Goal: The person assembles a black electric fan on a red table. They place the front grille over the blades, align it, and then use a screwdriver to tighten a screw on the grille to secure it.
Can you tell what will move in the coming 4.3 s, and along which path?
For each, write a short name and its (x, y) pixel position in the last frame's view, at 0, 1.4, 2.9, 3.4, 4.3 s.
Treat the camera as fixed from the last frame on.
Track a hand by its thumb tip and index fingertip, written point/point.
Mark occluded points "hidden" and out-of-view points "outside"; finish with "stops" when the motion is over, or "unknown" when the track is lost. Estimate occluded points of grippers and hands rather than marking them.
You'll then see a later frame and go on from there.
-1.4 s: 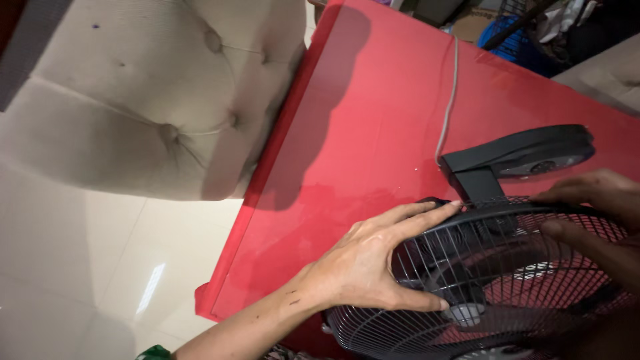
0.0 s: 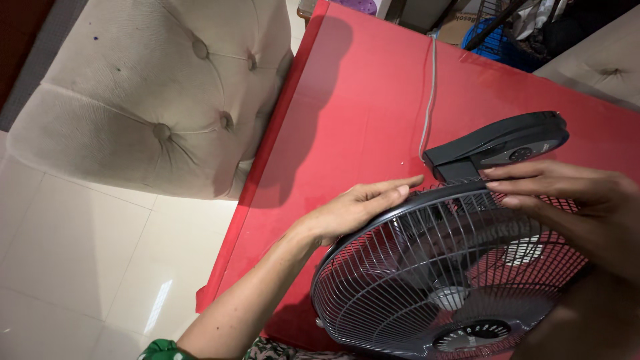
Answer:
black electric fan: (460, 245) (456, 243) (446, 240) (454, 251) (437, 247)
round front fan grille: (455, 280) (446, 273) (435, 265) (443, 276) (426, 270)
left hand: (402, 191)/(417, 181) (394, 182)/(405, 189) (418, 172)/(408, 189) (420, 177)/(431, 150) (404, 187)/(403, 192)
right hand: (506, 198)/(484, 188) (529, 183)/(527, 166) (473, 166)/(459, 167) (506, 171)/(471, 163) (472, 181)/(451, 183)

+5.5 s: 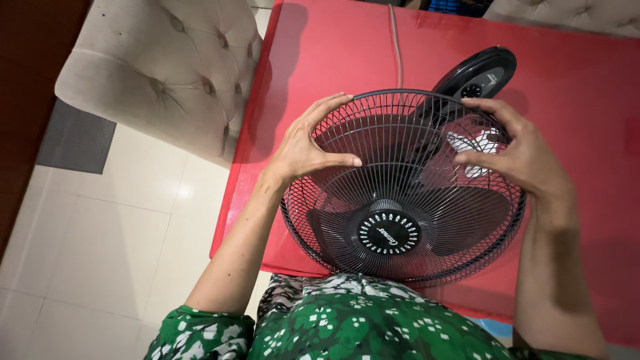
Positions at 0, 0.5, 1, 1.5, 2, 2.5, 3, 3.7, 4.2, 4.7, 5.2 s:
black electric fan: (412, 170) (411, 175) (410, 177) (406, 177) (405, 178) (400, 179) (404, 179) (407, 183) stops
round front fan grille: (399, 195) (398, 200) (396, 199) (393, 199) (393, 201) (391, 204) (396, 204) (397, 207) stops
left hand: (361, 169)/(351, 95) (360, 163)/(349, 106) (347, 103)/(334, 111) (355, 97)/(354, 98) (351, 103)/(357, 96) (356, 110)/(366, 101) (360, 105)/(366, 99) (381, 109)/(373, 96) (416, 108)/(409, 103) (432, 153)/(406, 111) (425, 142)/(398, 106)
right hand: (457, 164)/(467, 105) (450, 134)/(463, 111) (441, 130)/(462, 108) (439, 125)/(459, 95) (450, 128)/(463, 108) (459, 135)/(469, 112) (461, 140)/(465, 112) (462, 139)/(463, 117) (459, 140)/(458, 119) (443, 143)/(464, 123) (455, 153)/(475, 124)

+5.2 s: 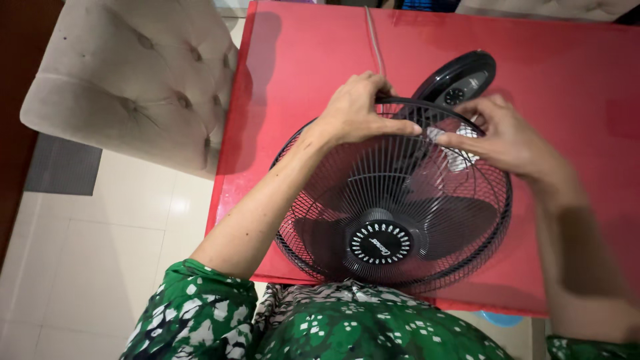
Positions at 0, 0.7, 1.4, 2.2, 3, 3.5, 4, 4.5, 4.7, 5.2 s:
round front fan grille: (388, 204) (386, 199) (391, 195) (395, 204) (411, 196) (401, 205) (400, 200) stops
left hand: (413, 134)/(384, 100) (407, 125)/(379, 86) (372, 129)/(363, 79) (299, 140)/(311, 136) (324, 137)/(320, 149) (315, 151)/(316, 163) (324, 147)/(315, 153) (333, 147)/(331, 155) (335, 152)/(325, 157) (342, 147)/(330, 145)
right hand: (443, 142)/(461, 112) (458, 144)/(465, 128) (440, 149)/(449, 102) (391, 105)/(388, 100) (409, 98)/(414, 95) (347, 129)/(364, 118) (359, 126)/(378, 119) (355, 135)/(374, 120) (360, 139)/(380, 123) (379, 138)/(396, 120)

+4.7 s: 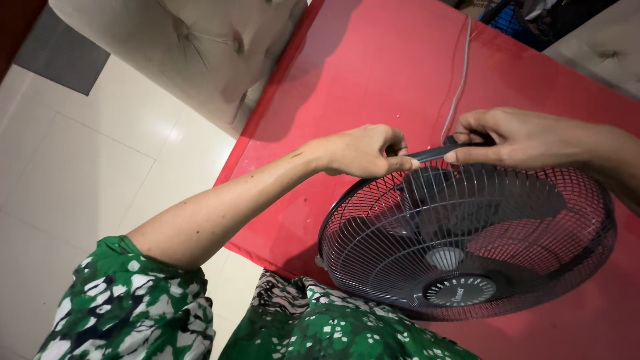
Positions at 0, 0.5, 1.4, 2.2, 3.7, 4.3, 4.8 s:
black electric fan: (466, 220) (470, 218) (456, 210) (461, 220) (466, 218) (467, 215) (456, 222)
round front fan grille: (465, 243) (469, 243) (447, 236) (453, 247) (458, 244) (468, 234) (449, 238)
left hand: (412, 168)/(392, 166) (431, 170)/(413, 160) (417, 134)/(405, 153) (416, 151)/(411, 172) (431, 145)/(406, 158) (426, 193)/(416, 172) (449, 196)/(423, 174)
right hand: (442, 164)/(465, 153) (462, 171)/(484, 157) (507, 151)/(500, 138) (487, 178)/(476, 169) (470, 206)/(482, 150) (526, 209)/(533, 145) (496, 158)/(489, 129)

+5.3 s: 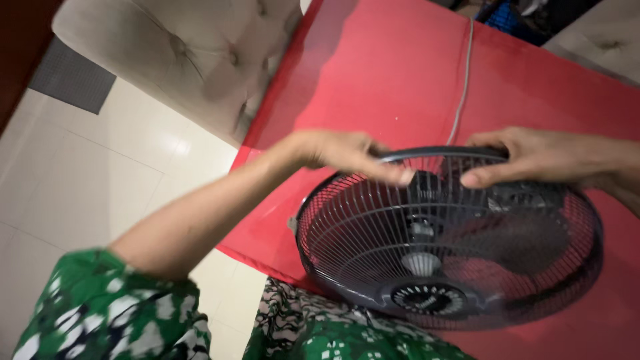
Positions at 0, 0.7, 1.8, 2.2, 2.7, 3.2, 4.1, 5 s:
black electric fan: (448, 230) (453, 234) (456, 205) (454, 200) (467, 204) (462, 203) (472, 186) (454, 174)
round front fan grille: (446, 246) (463, 254) (445, 223) (444, 212) (448, 219) (446, 216) (464, 197) (444, 183)
left hand: (411, 187)/(404, 182) (423, 168)/(412, 165) (355, 173)/(347, 124) (354, 188)/(343, 129) (349, 192)/(327, 126) (345, 194)/(315, 151) (366, 214)/(320, 170) (358, 205)/(312, 159)
right hand: (463, 183)/(469, 171) (489, 187)/(483, 180) (547, 233)/(584, 229) (545, 182)/(591, 175) (567, 239)/(617, 191) (566, 224)/(609, 193) (571, 264)/(574, 243) (535, 241)/(545, 230)

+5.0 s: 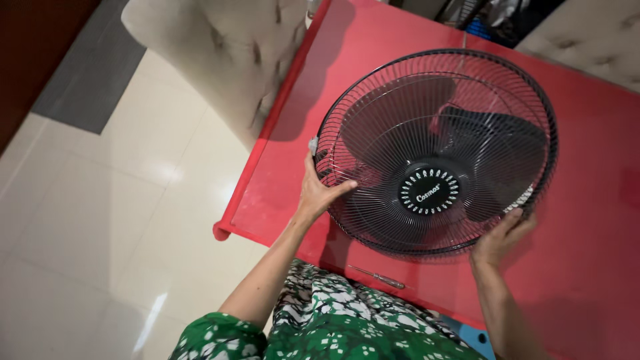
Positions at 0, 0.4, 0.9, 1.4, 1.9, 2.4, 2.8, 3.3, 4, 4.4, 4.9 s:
black electric fan: (442, 152) (431, 163) (437, 166) (438, 168) (445, 169) (439, 177) (457, 163) (460, 168) (471, 164) (461, 172) (446, 165)
round front fan grille: (434, 161) (418, 170) (418, 173) (433, 191) (435, 196) (428, 205) (447, 192) (451, 196) (462, 191) (450, 199) (441, 195)
left hand: (356, 184)/(312, 145) (376, 117)/(359, 41) (425, 116)/(446, 44) (387, 96)/(381, 94) (346, 119)/(347, 116) (433, 80)/(429, 84) (479, 108)/(471, 104) (481, 113)/(473, 110) (478, 157)/(472, 106) (465, 144)/(459, 100) (392, 136)/(383, 101)
right hand: (520, 211)/(529, 203) (503, 221)/(523, 216) (506, 206)/(536, 189) (523, 177)/(549, 146) (544, 147)/(522, 144) (525, 152)/(524, 143) (524, 135)/(513, 129) (506, 139)/(505, 135) (494, 157)/(518, 135) (533, 184)/(535, 161) (526, 154)/(527, 152)

